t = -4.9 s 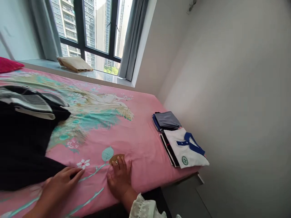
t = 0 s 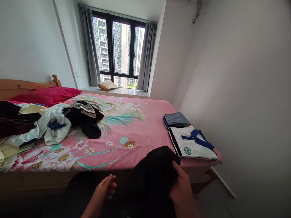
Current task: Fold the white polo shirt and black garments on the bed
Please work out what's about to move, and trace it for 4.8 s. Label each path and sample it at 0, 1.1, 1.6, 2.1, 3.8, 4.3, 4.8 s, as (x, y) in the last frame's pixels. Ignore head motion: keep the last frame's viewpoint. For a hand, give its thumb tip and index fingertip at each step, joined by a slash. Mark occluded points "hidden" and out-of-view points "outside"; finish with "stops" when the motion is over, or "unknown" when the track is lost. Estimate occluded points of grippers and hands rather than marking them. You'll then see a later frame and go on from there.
black drawstring shorts: (155, 179) (121, 185) (133, 175) (138, 191) (131, 173) (128, 153) (136, 175)
right hand: (172, 160)/(163, 160) (143, 172)/(138, 174) (137, 199)/(138, 187) (175, 183)/(169, 167) (176, 146)/(170, 139) (164, 150)/(158, 146) (182, 131)/(177, 127)

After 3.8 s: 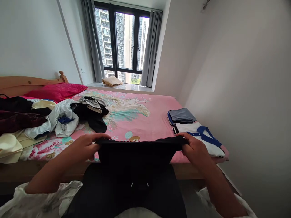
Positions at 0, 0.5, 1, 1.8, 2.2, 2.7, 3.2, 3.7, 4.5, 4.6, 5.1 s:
black drawstring shorts: (137, 167) (133, 148) (142, 168) (130, 151) (133, 152) (132, 169) (144, 150) (140, 116) (140, 140) (141, 139) (144, 137)
right hand: (182, 142)/(176, 136) (170, 146)/(164, 141) (189, 128)/(183, 123) (129, 152)/(128, 144) (148, 174)/(139, 159) (164, 166)/(158, 163) (174, 112)/(171, 111) (169, 127)/(163, 124) (140, 146)/(140, 140) (141, 146)/(140, 140) (142, 143)/(141, 139)

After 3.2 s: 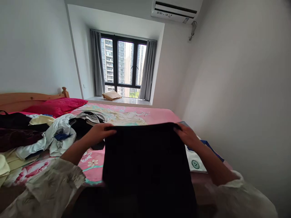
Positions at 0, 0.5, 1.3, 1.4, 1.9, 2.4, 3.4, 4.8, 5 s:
black drawstring shorts: (146, 170) (141, 131) (140, 157) (142, 156) (145, 154) (148, 152) hidden (138, 155) (138, 155)
right hand: (175, 128)/(172, 127) (171, 142)/(164, 139) (141, 164)/(141, 157) (142, 163)/(141, 156) stops

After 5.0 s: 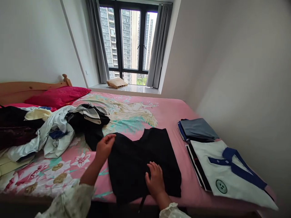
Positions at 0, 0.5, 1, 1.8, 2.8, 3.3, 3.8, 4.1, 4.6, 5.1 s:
black drawstring shorts: (143, 163) (143, 163) (143, 163) (142, 166) outside (143, 216) outside outside outside outside
left hand: (115, 139)/(115, 137) (126, 205)/(130, 193) (136, 199)/(144, 197) (116, 214)/(127, 200) unknown
right hand: (149, 173)/(147, 165) (179, 194)/(176, 188) (184, 198)/(175, 184) (185, 199)/(176, 187) (222, 186)/(204, 167) outside/(149, 216) outside outside outside outside

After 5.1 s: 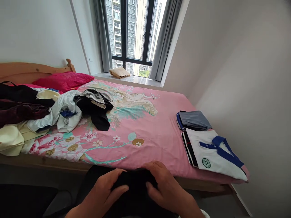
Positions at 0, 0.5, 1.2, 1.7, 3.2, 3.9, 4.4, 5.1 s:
black drawstring shorts: (135, 191) (137, 191) (150, 195) (152, 197) (162, 138) (185, 125) (195, 147) (128, 147)
left hand: (127, 185)/(130, 177) (121, 193)/(128, 178) (136, 187)/(138, 177) (139, 192)/(143, 181) (134, 163)/(127, 148) (124, 150)/(126, 149) (136, 178)/(139, 174) (90, 129)/(94, 125)
right hand: (151, 185)/(142, 169) (152, 191)/(149, 177) (169, 184)/(166, 172) (165, 190)/(160, 170) (169, 106)/(179, 100) (233, 85)/(237, 90) unknown

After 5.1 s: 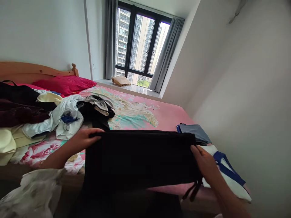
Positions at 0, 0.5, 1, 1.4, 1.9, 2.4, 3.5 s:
black drawstring shorts: (141, 160) (146, 162) (146, 160) (146, 160) (147, 164) (145, 161) (133, 161)
left hand: (101, 138)/(104, 134) (129, 166)/(135, 164) (158, 171)/(158, 159) (157, 172)/(157, 159) (115, 167)/(112, 159) (151, 196)/(154, 173) (130, 162)/(134, 158)
right hand: (189, 147)/(188, 151) (177, 162)/(177, 164) unknown

